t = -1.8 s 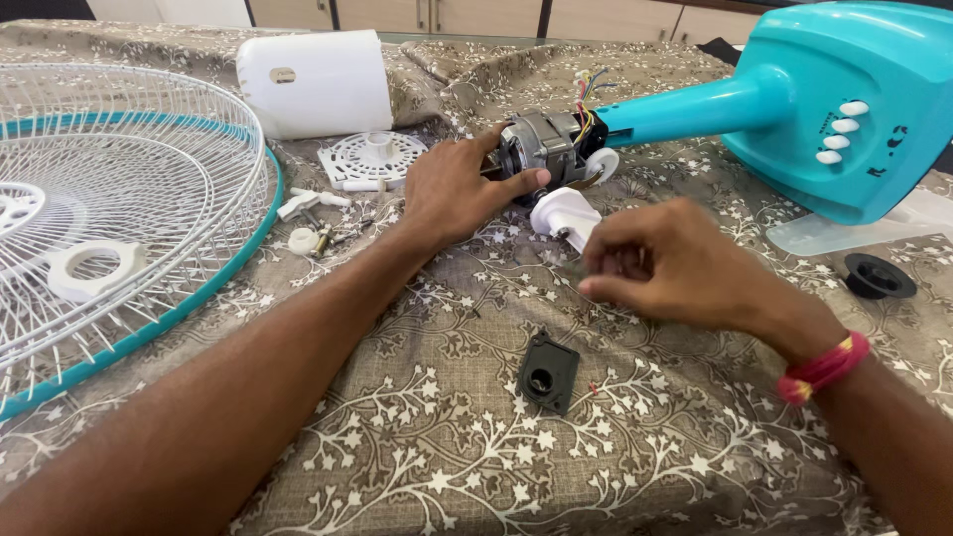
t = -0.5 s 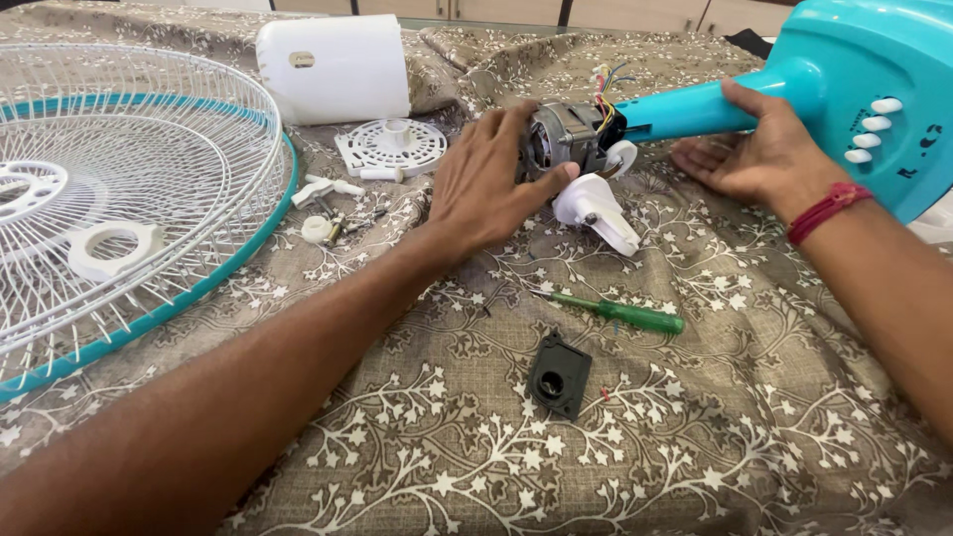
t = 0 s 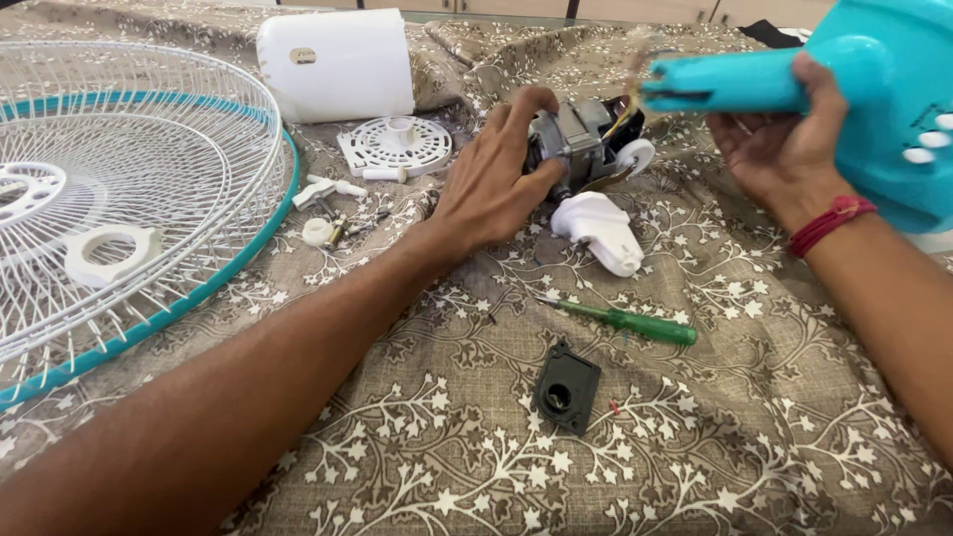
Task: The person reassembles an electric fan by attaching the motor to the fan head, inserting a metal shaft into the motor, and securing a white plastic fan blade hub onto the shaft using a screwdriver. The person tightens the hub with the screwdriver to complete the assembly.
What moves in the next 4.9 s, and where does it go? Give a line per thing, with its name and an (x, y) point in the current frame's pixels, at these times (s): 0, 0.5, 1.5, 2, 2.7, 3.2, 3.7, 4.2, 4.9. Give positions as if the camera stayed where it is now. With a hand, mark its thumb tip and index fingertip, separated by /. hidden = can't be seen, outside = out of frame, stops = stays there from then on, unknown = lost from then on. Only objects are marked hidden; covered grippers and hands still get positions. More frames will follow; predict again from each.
teal fan base with neck: (871, 97) (882, 98) (864, 114) (861, 111) (811, 101) (794, 97) stops
grey fan motor with white bracket: (569, 146) (575, 139) (529, 134) (542, 137) stops
left hand: (553, 177)/(544, 115) (566, 158)/(533, 113) (554, 140)/(493, 101) (535, 150)/(511, 106) (535, 143)/(511, 106) (520, 179)/(513, 106) (496, 149)/(487, 132) (299, 135)/(328, 131) (342, 186)/(353, 188)
right hand: (806, 52)/(754, 71) (834, 68)/(772, 75) (779, 74)/(738, 100) (777, 85)/(734, 118) (738, 109)/(687, 119) (723, 152)/(692, 163) (766, 246)/(687, 252) (663, 310)/(569, 302) (652, 320)/(563, 297)

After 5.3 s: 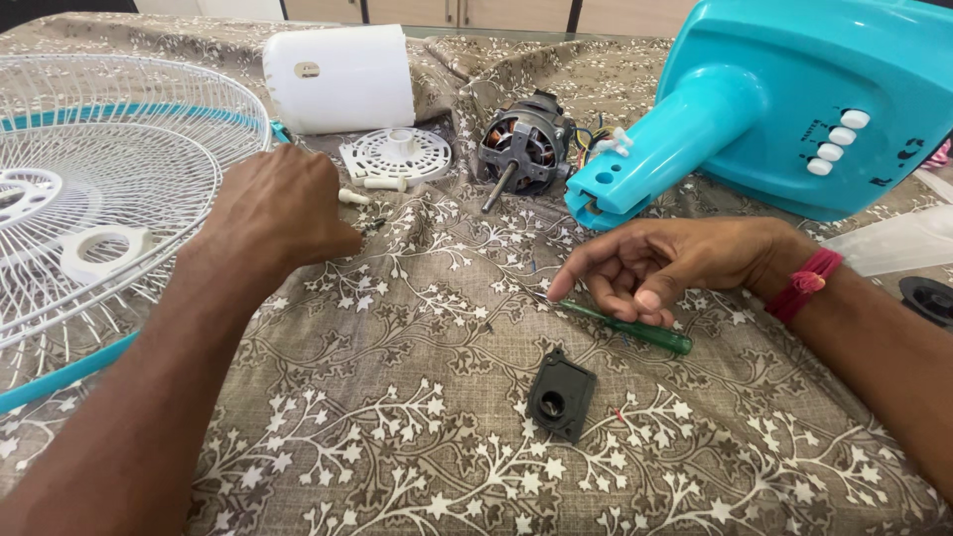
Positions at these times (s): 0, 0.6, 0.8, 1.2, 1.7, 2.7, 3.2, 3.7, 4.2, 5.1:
green screwdriver: (631, 328) (615, 342) stops
long metal bolt: (375, 221) (436, 188) (501, 197) (530, 209) (528, 208) (542, 203) stops
small silver nut: hidden (445, 198) (510, 211) hidden hidden (534, 211) (527, 212) (527, 203) stops
left hand: (319, 230)/(306, 233) (423, 178)/(417, 172) (490, 185)/(493, 170) (527, 206)/(536, 192) (532, 222)/(529, 205) (538, 221)/(522, 217) (541, 226)/(517, 209) (538, 204)/(525, 203) (525, 199)/(515, 199) (523, 192)/(516, 221)
right hand: (653, 308)/(557, 294) (619, 289)/(527, 259) (536, 221)/(527, 182) (535, 212)/(521, 216) (531, 231)/(531, 226) (552, 208)/(564, 206) (549, 216)/(560, 207) stops

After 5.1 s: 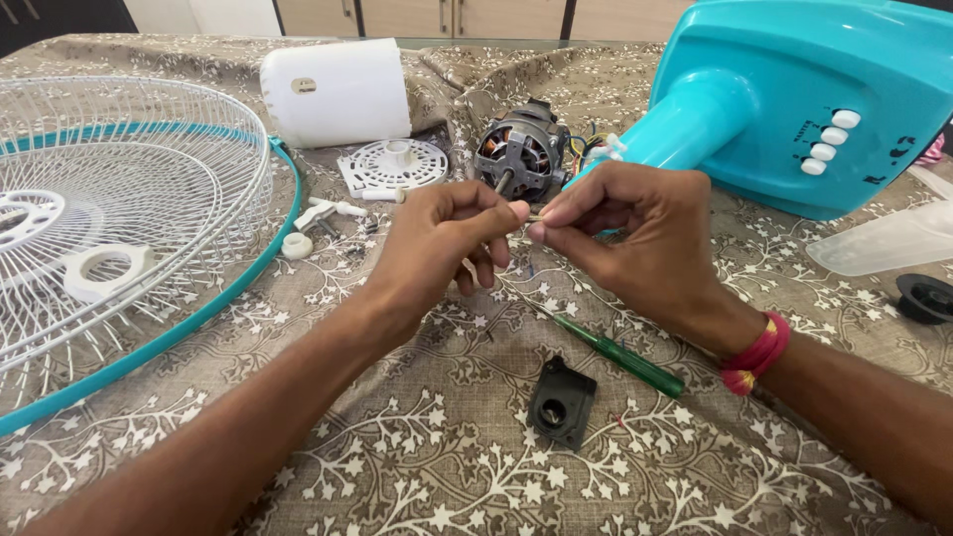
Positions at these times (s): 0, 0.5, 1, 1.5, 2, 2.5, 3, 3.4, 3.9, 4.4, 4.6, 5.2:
long metal bolt: (536, 219) (534, 222) (540, 206) (537, 212) (536, 217) (529, 226) (536, 238) (534, 236) (627, 141) (564, 215) (550, 221) (557, 193)
left hand: (518, 205)/(512, 232) (511, 213)/(515, 223) (506, 240)/(521, 248) (519, 216)/(514, 206) (514, 213)/(514, 218) (524, 223)/(504, 242) (502, 280)/(499, 254) (507, 244)/(521, 297) (521, 237)/(555, 215) (545, 217)/(555, 230) (531, 223)/(542, 220) (535, 197)/(548, 201)
right hand: (540, 226)/(554, 221) (538, 226)/(552, 223) (548, 214)/(562, 211) (548, 220)/(563, 219) (546, 221)/(558, 220) (528, 237)/(531, 221) (531, 253)/(530, 227) (551, 234)/(550, 227) (607, 149)/(603, 142) (552, 240)/(569, 204) (587, 243)/(592, 168) (614, 196)/(601, 112)

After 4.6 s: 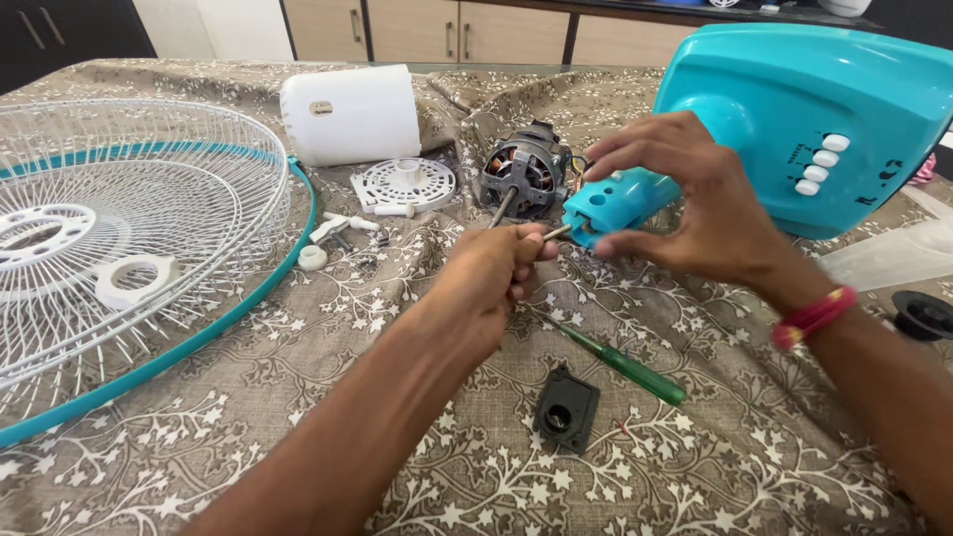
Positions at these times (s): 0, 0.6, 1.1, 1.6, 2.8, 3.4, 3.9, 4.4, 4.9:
teal fan base with neck: (762, 131) (778, 129) (784, 129) (782, 130) (777, 130) (780, 132) (771, 132) stops
long metal bolt: (555, 234) (562, 206) (604, 189) (591, 193) (588, 200) hidden hidden hidden hidden
left hand: (537, 236)/(547, 232) (541, 211)/(554, 214) (586, 205)/(598, 199) (585, 205)/(592, 206) (599, 211)/(592, 204) (576, 210)/(591, 208) (562, 204)/(569, 202) (575, 210)/(581, 204) (574, 221)/(597, 210)
right hand: (591, 255)/(596, 183) (617, 210)/(605, 130) (630, 172)/(636, 93) (621, 189)/(619, 112) (614, 206)/(614, 122) (607, 201)/(628, 110) (605, 207)/(615, 132) (608, 202)/(617, 131) (618, 202)/(606, 152)

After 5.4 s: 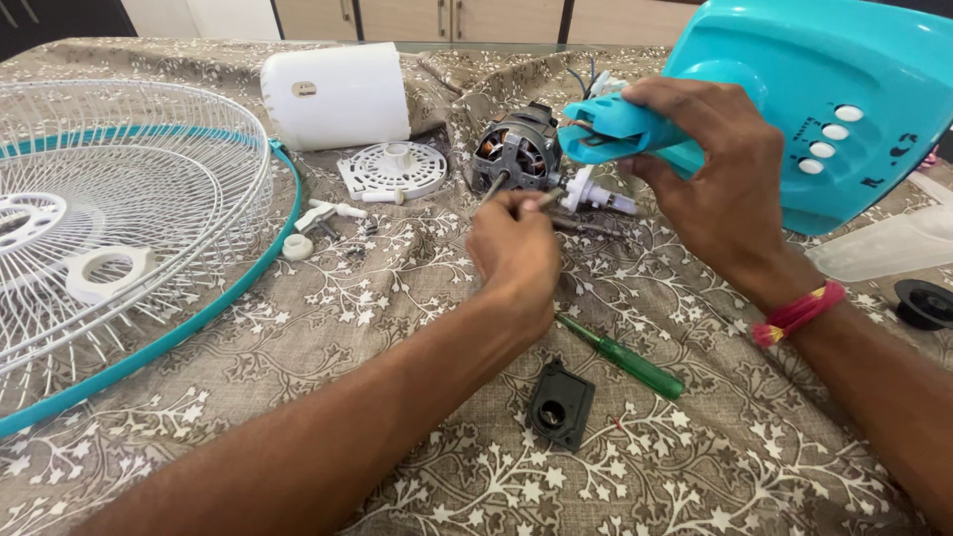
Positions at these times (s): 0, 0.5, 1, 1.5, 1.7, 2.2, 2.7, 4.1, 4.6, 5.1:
teal fan base with neck: (777, 113) (762, 114) (766, 117) (763, 117) (762, 119) (770, 117) (780, 119) (817, 124) (831, 118) (833, 117)
long metal bolt: (548, 198) (558, 138) (568, 148) (568, 148) (568, 148) (573, 171) (627, 141) hidden hidden hidden
left hand: (531, 211)/(546, 209) (555, 105)/(554, 108) (564, 100)/(566, 100) (537, 130)/(524, 174) (532, 138)/(527, 188) (545, 160)/(539, 178) (573, 178)/(563, 223) (516, 205)/(510, 118) (492, 191)/(506, 110) (492, 197)/(497, 131)
right hand: (618, 165)/(633, 94) (591, 201)/(593, 135) (590, 203)/(592, 140) (594, 194)/(594, 130) (595, 202)/(593, 137) (580, 189)/(566, 157) (646, 113)/(656, 122) (634, 213)/(647, 130) (670, 204)/(660, 140) (680, 182)/(686, 121)

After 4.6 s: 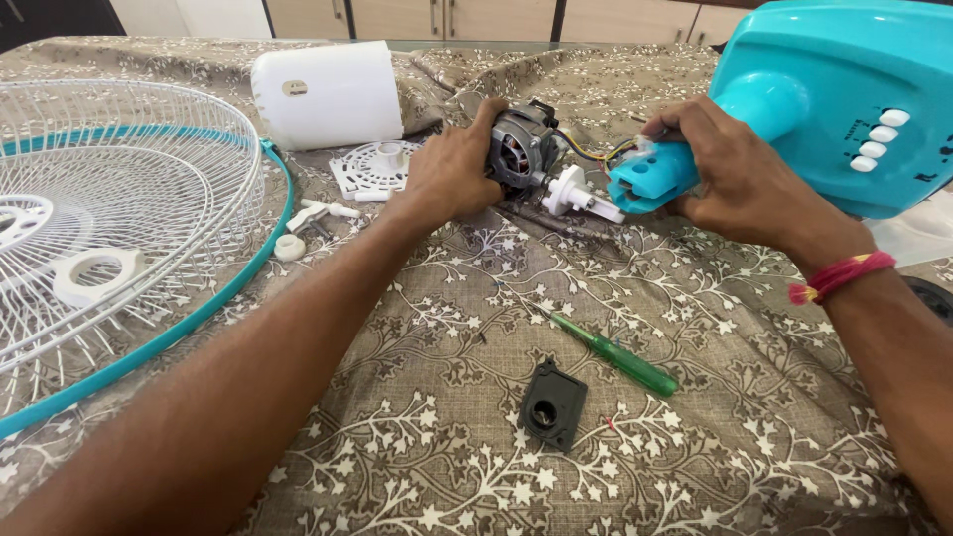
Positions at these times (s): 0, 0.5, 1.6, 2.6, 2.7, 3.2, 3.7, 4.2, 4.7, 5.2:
grey fan motor with white bracket: (521, 146) (519, 152) (486, 148) (486, 148) (486, 148) (486, 148) (486, 148) (486, 148) (486, 148) hidden
long metal bolt: hidden hidden (605, 131) (579, 159) (580, 162) (591, 154) (601, 146) (608, 137) (607, 136) hidden
left hand: (486, 189)/(498, 106) (486, 194)/(489, 128) (541, 120)/(555, 96) (538, 164)/(552, 139) (537, 163)/(556, 132) (566, 170)/(586, 138) (604, 155)/(589, 134) (605, 156)/(578, 123) (600, 145)/(582, 134) (587, 162)/(587, 157)
right hand: (666, 200)/(654, 135) (675, 176)/(681, 114) (636, 132)/(619, 124) (596, 159)/(598, 143) (594, 162)/(596, 146) (594, 156)/(599, 187) (619, 128)/(612, 186) (637, 115)/(651, 186) (632, 121)/(634, 181) (612, 138)/(619, 214)

